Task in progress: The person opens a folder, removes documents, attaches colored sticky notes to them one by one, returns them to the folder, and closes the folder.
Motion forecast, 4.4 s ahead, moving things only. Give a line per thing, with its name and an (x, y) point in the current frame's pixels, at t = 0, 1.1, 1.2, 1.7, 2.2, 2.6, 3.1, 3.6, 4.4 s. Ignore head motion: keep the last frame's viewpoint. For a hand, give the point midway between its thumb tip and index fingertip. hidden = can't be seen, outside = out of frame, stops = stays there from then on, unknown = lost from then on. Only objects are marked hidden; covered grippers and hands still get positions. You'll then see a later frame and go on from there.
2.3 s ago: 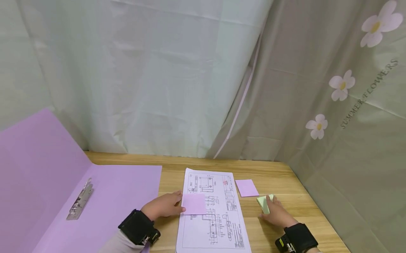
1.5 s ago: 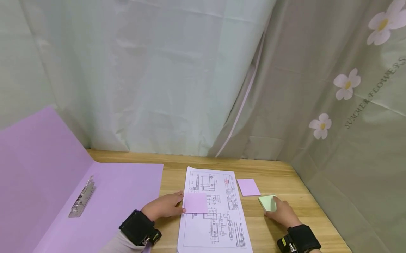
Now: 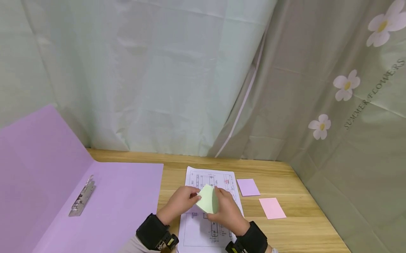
green sticky note pad: (207, 200) (201, 204) (201, 204) (200, 214) (200, 209) (202, 206) (202, 204) (203, 206) (215, 205)
single green sticky note: hidden hidden hidden hidden (207, 193) (206, 189) (203, 185) (202, 183) (198, 181)
left hand: (195, 197) (191, 193) (192, 190) (198, 200) (194, 195) (191, 190) (188, 186) (185, 186) (183, 181)
right hand: (204, 201) (200, 206) (201, 203) (198, 198) (202, 194) (203, 199) (204, 201) (205, 204) (218, 202)

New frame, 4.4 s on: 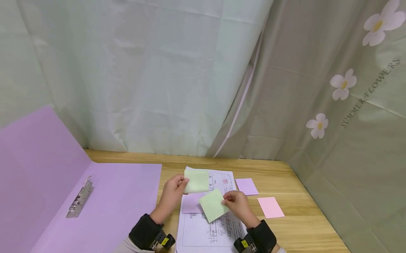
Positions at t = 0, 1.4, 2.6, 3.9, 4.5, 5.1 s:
green sticky note pad: (214, 205) (245, 188) stops
single green sticky note: (197, 181) (210, 195) (217, 202) (222, 211) stops
left hand: (181, 181) (195, 195) (201, 200) (209, 216) (208, 217) (208, 220)
right hand: (216, 202) (247, 186) (214, 200) (223, 203) (220, 199) (212, 208)

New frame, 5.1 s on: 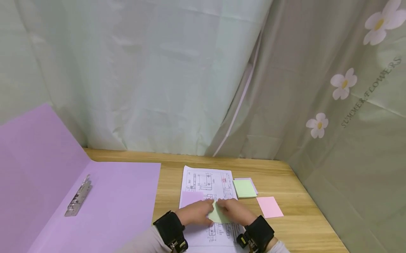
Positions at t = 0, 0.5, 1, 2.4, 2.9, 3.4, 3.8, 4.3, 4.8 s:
stapled technical drawing document: (209, 197) (209, 197) (209, 197) (209, 197) (209, 197) (205, 209) stops
left hand: (207, 219) (206, 219) (205, 218) (203, 233) (203, 241) (198, 239) (193, 242) (192, 233) (195, 236)
right hand: (211, 207) (208, 208) (216, 210) (221, 208) (224, 207) (228, 210) (231, 207) (236, 208) (240, 208)

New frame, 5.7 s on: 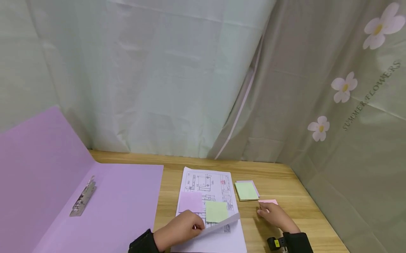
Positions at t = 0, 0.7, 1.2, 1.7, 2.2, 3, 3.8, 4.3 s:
pink sticky note pad: (270, 203) (267, 207) (267, 207) (267, 207) (267, 207) (268, 209) (264, 208) (251, 207)
stapled technical drawing document: (206, 207) (207, 208) (200, 199) (196, 198) (199, 200) (201, 197) stops
left hand: (196, 234) (172, 213) (144, 205) (123, 205) (116, 204) (118, 203) (127, 200) (152, 197)
right hand: (252, 210) (260, 212) (260, 211) (262, 210) (262, 211) (265, 210) (261, 208) (247, 202)

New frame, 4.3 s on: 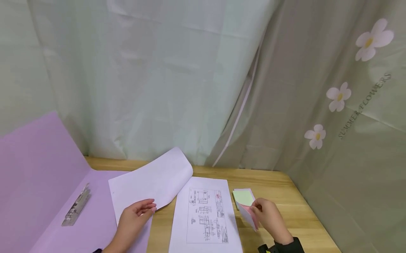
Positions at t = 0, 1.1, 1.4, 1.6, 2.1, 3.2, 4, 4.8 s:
pink sticky note pad: (248, 215) (213, 226) (212, 228) (211, 230) (209, 221) (206, 220) (205, 221) (217, 221)
single pink sticky note: hidden hidden hidden hidden hidden (210, 202) (206, 196) (199, 190)
left hand: (148, 205) (201, 222) (201, 225) (201, 225) (198, 219) (191, 201) (186, 195) (181, 190)
right hand: (245, 210) (205, 222) (205, 223) (204, 224) (201, 219) (207, 212) (207, 217) (219, 220)

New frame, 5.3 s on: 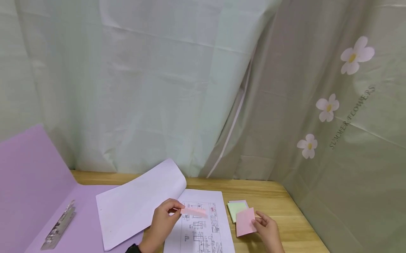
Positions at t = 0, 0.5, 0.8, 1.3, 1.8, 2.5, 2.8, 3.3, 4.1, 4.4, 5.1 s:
single pink sticky note: (194, 212) (194, 215) (194, 215) (192, 223) (191, 228) (191, 231) (191, 231) (186, 231) (187, 232) stops
left hand: (175, 210) (176, 214) (176, 215) (174, 223) (171, 224) (176, 235) (175, 238) (174, 238) (175, 237) (175, 237) (171, 237)
right hand: (249, 218) (245, 216) (242, 217) (240, 219) (238, 218) (203, 229) (193, 234) (180, 237) (182, 236) (183, 236) (189, 234)

